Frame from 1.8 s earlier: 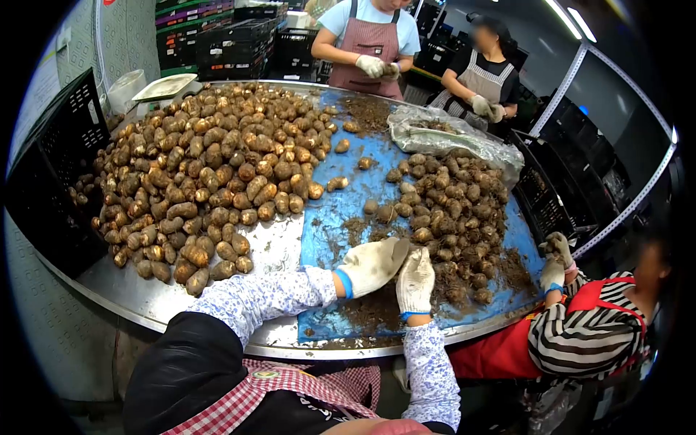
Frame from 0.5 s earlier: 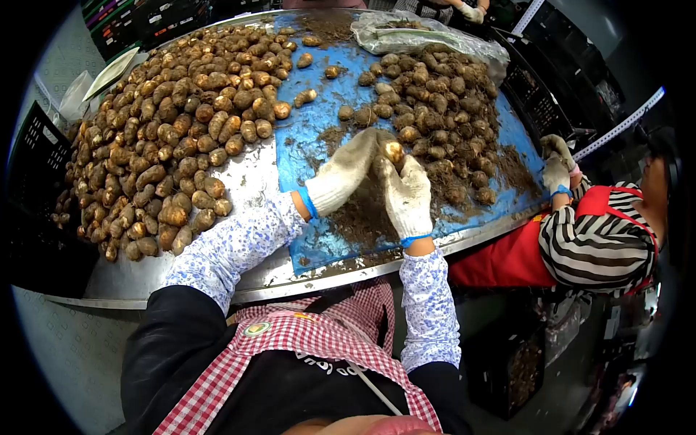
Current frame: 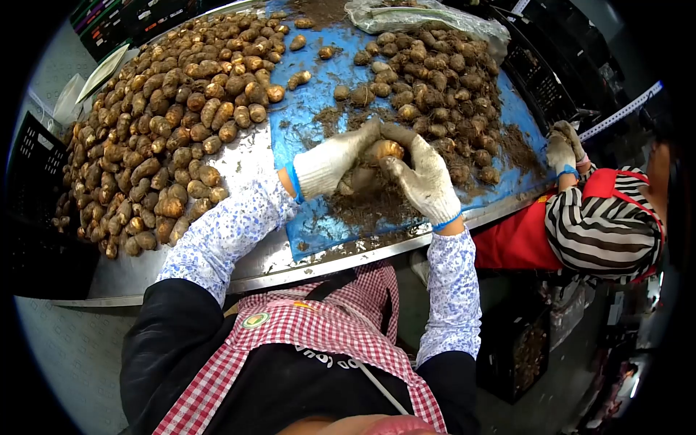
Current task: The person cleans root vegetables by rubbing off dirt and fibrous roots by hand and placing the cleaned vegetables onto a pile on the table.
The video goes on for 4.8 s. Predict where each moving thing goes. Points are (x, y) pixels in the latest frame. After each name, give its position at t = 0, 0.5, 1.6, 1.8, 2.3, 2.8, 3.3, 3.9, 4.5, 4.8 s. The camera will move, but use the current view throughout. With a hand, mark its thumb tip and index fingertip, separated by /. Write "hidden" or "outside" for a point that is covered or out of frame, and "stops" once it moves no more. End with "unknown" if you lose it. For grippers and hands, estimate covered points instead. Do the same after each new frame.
brown taro with pale tip: (384, 152) (384, 159) (396, 146) (391, 148) (275, 89) hidden hidden hidden hidden hidden
elongated brown taro with pale tip: hidden hidden hidden hidden hidden (389, 96) (393, 120) (389, 133) (391, 129) (390, 123)
left hand: (377, 148)/(386, 152) (381, 180)/(388, 164) (366, 145)/(370, 131) (382, 140)/(386, 126) (243, 90)/(259, 89) (278, 65)/(293, 70) (390, 106)/(390, 112) (380, 122)/(385, 137) (383, 124)/(393, 115) (383, 123)/(392, 117)
right hand: (387, 158)/(389, 130) (389, 163)/(384, 140) (414, 154)/(409, 133) (402, 156)/(399, 137) (383, 108)/(387, 105) (382, 105)/(390, 86) (398, 127)/(402, 109) (396, 128)/(402, 125) (418, 144)/(411, 129) (404, 154)/(405, 147)

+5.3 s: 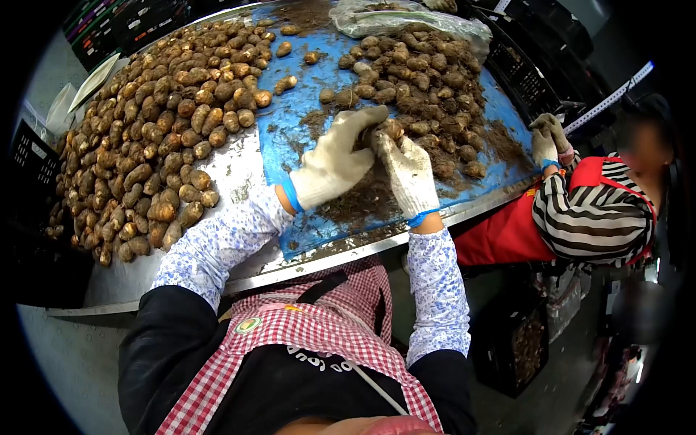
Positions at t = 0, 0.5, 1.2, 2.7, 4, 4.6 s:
elongated brown taro with pale tip: (385, 133) (365, 122) (374, 146) (339, 136) hidden hidden
left hand: (364, 149)/(377, 117) (347, 119)/(363, 113) (366, 142)/(368, 129) (332, 140)/(344, 119) (375, 137)/(375, 121) (372, 109)/(383, 113)
right hand: (383, 141)/(376, 134) (401, 142)/(392, 138) (380, 159)/(389, 135) (379, 148)/(380, 142) (378, 134)/(375, 129) (395, 131)/(381, 131)

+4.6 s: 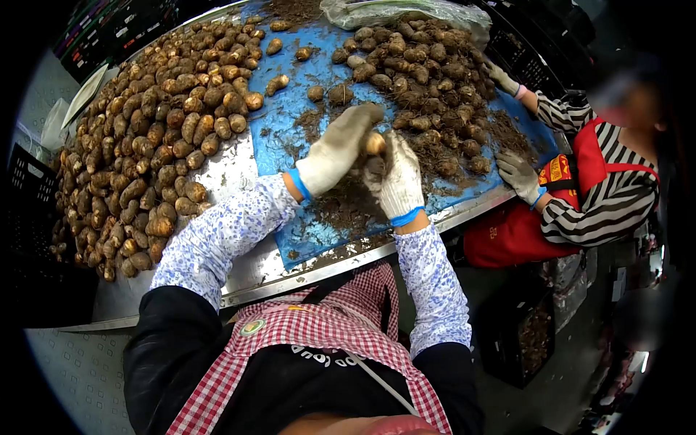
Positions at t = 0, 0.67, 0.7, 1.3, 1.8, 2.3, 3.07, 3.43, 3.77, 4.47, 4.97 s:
oval brown taro: (373, 145) (357, 142) (357, 141) (377, 154) (368, 175) (343, 177) (369, 165) (312, 130) hidden hidden hidden
small brown taro with yellowish tip: (369, 112) (369, 112) (369, 112) (369, 112) (369, 112) (369, 112) (369, 112) (369, 112) (366, 109) (350, 141) (348, 140)
left hand: (367, 111)/(379, 113) (343, 124)/(364, 123) (342, 123)/(363, 121) (350, 139)/(366, 141) (352, 151)/(356, 151) (340, 144)/(347, 138) (335, 138)/(347, 142) (303, 117)/(314, 126) (123, 84)/(140, 64) (340, 123)/(369, 133) (359, 133)/(358, 119)
right hand: (393, 133)/(378, 132) (397, 154)/(394, 142) (398, 152)/(396, 138) (374, 168)/(384, 140) (382, 159)/(374, 156) (357, 185)/(358, 155) (368, 185)/(380, 156) (379, 151)/(370, 137) (366, 115)/(385, 109) (368, 161)/(380, 136) (366, 138)/(366, 133)

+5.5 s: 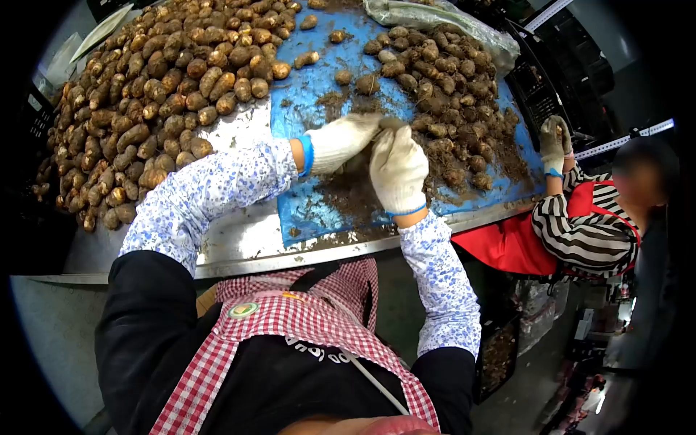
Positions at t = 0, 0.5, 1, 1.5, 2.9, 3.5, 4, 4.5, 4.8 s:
small brown taro with yellowish tip: (377, 128) (374, 128) (378, 136) (395, 146) (383, 145) (375, 149) hidden hidden hidden
round hairy taro with orange tip: (368, 85) (368, 85) (368, 85) (368, 85) (368, 85) (368, 85) (365, 82) (367, 105) (399, 125)
left hand: (378, 118)/(377, 138) (364, 108)/(377, 122) (365, 114)/(380, 129) (385, 126)/(388, 133) (376, 143)/(377, 124) (374, 152)/(383, 150) (169, 27)/(183, 16) (358, 80)/(376, 102) (382, 105)/(387, 113)
right hand: (388, 126)/(396, 128) (396, 136)/(388, 132) (378, 158)/(380, 153) (395, 151)/(400, 134) (413, 154)/(400, 142) (402, 144)/(385, 132) (363, 86)/(370, 69) (373, 110)/(380, 76) (408, 133)/(406, 109)

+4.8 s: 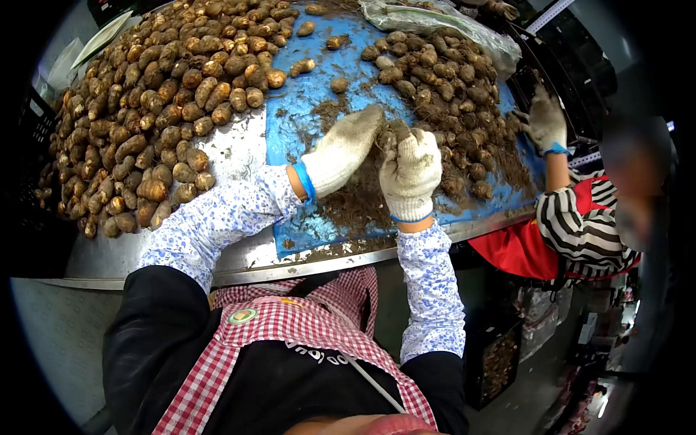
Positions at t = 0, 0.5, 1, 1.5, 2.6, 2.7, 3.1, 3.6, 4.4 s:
round hairy taro with orange tip: (391, 136) (383, 140) (374, 138) (383, 157) (384, 150) (382, 148) (367, 136) (367, 139) (381, 147)
left hand: (375, 115)/(380, 123) (349, 119)/(363, 109) (362, 119)/(380, 130) (372, 126)/(378, 128) (371, 152)/(388, 135) (366, 146)/(383, 134) (342, 130)/(367, 137) (362, 166)/(377, 142) (368, 154)/(385, 135)
right hand: (401, 145)/(398, 119) (396, 139)/(399, 135) (404, 156)/(407, 147) (399, 152)/(400, 142) (384, 166)/(391, 166) (380, 166)/(387, 167) (411, 160)/(416, 150) (387, 162)/(393, 166) (407, 150)/(414, 147)

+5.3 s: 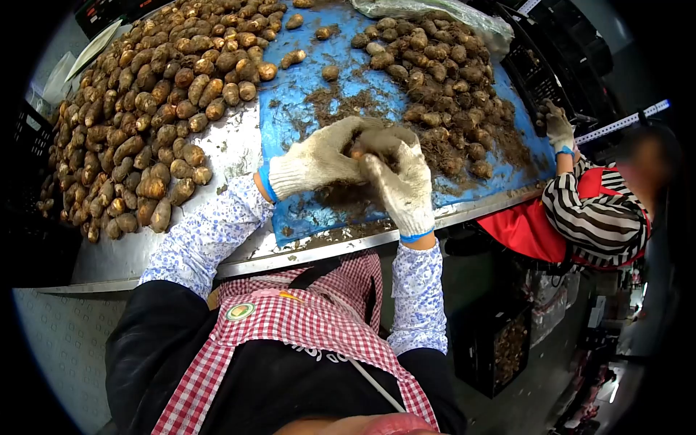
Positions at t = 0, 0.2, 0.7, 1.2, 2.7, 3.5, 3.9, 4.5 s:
round hairy taro with orange tip: (364, 153) (367, 158) (371, 161) (365, 153) (388, 149) (384, 155) (392, 153) (386, 148)
left hand: (372, 174)/(372, 127) (368, 185)/(379, 135) (369, 191)/(389, 133) (369, 167)/(367, 127) (361, 122)/(358, 116) (367, 132)/(362, 131) (381, 147)/(391, 125) (375, 150)/(387, 127)
right hand: (368, 157)/(371, 137) (396, 137)/(399, 137) (398, 143)/(400, 135) (380, 168)/(382, 137) (406, 173)/(399, 148) (390, 158)/(376, 143) (419, 148)/(387, 137) (415, 142)/(385, 136)

